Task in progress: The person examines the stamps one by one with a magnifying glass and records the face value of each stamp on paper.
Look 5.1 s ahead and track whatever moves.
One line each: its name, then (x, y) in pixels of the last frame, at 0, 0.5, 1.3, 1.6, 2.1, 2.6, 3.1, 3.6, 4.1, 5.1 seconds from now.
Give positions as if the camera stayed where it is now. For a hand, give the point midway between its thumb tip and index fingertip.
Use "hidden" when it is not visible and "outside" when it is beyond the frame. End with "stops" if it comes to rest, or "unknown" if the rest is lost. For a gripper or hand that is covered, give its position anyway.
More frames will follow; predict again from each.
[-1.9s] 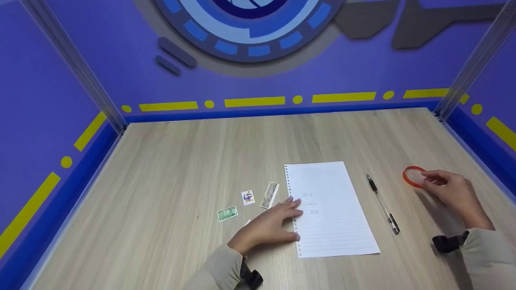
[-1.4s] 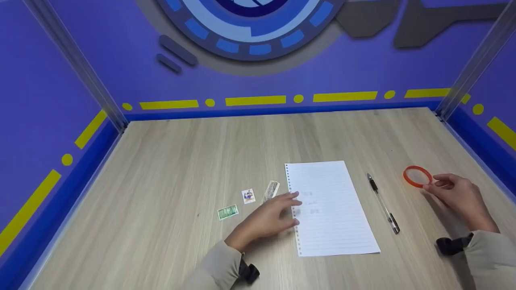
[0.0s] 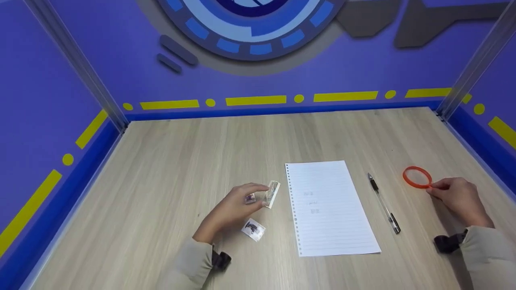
orange magnifying glass: (419, 180) (416, 178) (401, 167) (393, 168) (382, 166) (363, 163) (349, 164) (333, 166) (316, 173) (287, 198)
left hand: (270, 199) (263, 204) (249, 207) (240, 206) (230, 205) (226, 206) (227, 204) (236, 202) (254, 202) (269, 205)
right hand: (430, 194) (429, 190) (412, 178) (405, 179) (394, 177) (376, 173) (361, 173) (347, 175) (330, 181) (302, 200)

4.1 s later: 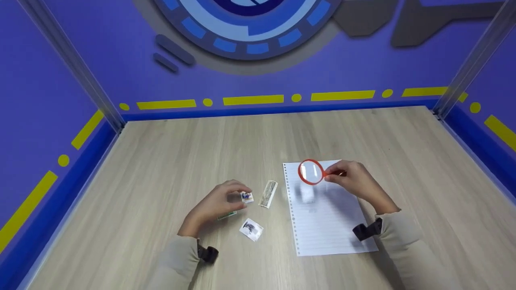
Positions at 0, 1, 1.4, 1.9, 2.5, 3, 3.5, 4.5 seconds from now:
orange magnifying glass: (314, 172) (285, 197) (278, 207) (277, 208) (276, 208) (278, 203) (286, 194) (339, 164)
left hand: (251, 202) (267, 205) stops
right hand: (328, 180) (300, 200) (293, 207) (290, 209) (289, 210) (292, 205) (301, 199) (353, 173)

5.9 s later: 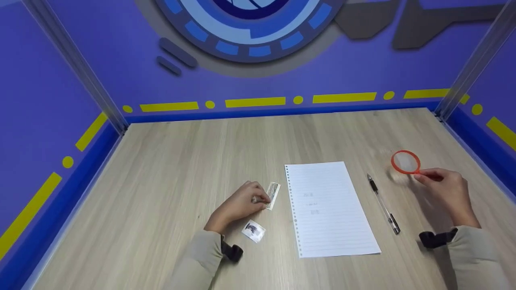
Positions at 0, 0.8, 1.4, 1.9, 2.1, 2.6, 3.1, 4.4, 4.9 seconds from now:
orange magnifying glass: (408, 164) (422, 177) stops
left hand: (270, 207) (268, 202) (289, 207) (307, 222) (310, 228) (309, 232) stops
right hand: (417, 178) (430, 190) (432, 189) (432, 184) (430, 184) (416, 181) (390, 181) (373, 188) (376, 179)

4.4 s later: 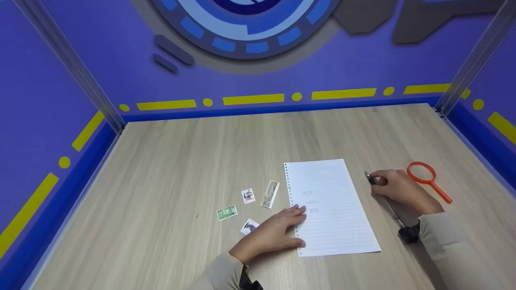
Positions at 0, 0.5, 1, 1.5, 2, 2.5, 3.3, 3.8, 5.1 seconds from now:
clear pen with black grip: (385, 200) (382, 193) (375, 189) (368, 193) (349, 188) (351, 176) (350, 204) (348, 208) (347, 210)
right hand: (373, 185) (376, 176) (368, 172) (358, 174) (351, 186) (338, 196) (324, 214) (322, 218) (324, 222)

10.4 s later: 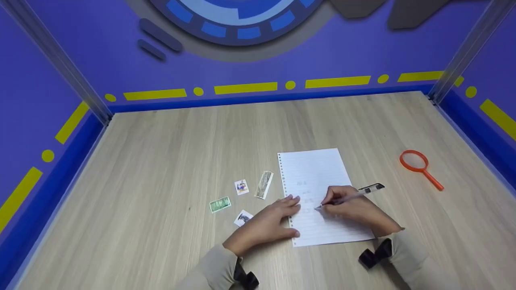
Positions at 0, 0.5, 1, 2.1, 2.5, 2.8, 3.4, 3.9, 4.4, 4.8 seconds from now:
clear pen with black grip: (350, 197) (350, 196) (352, 195) (353, 194) (356, 190) (365, 186) (390, 174) (397, 168) stops
right hand: (326, 210) (328, 212) (331, 211) (328, 206) (332, 202) (338, 195) (361, 178) (369, 171) stops

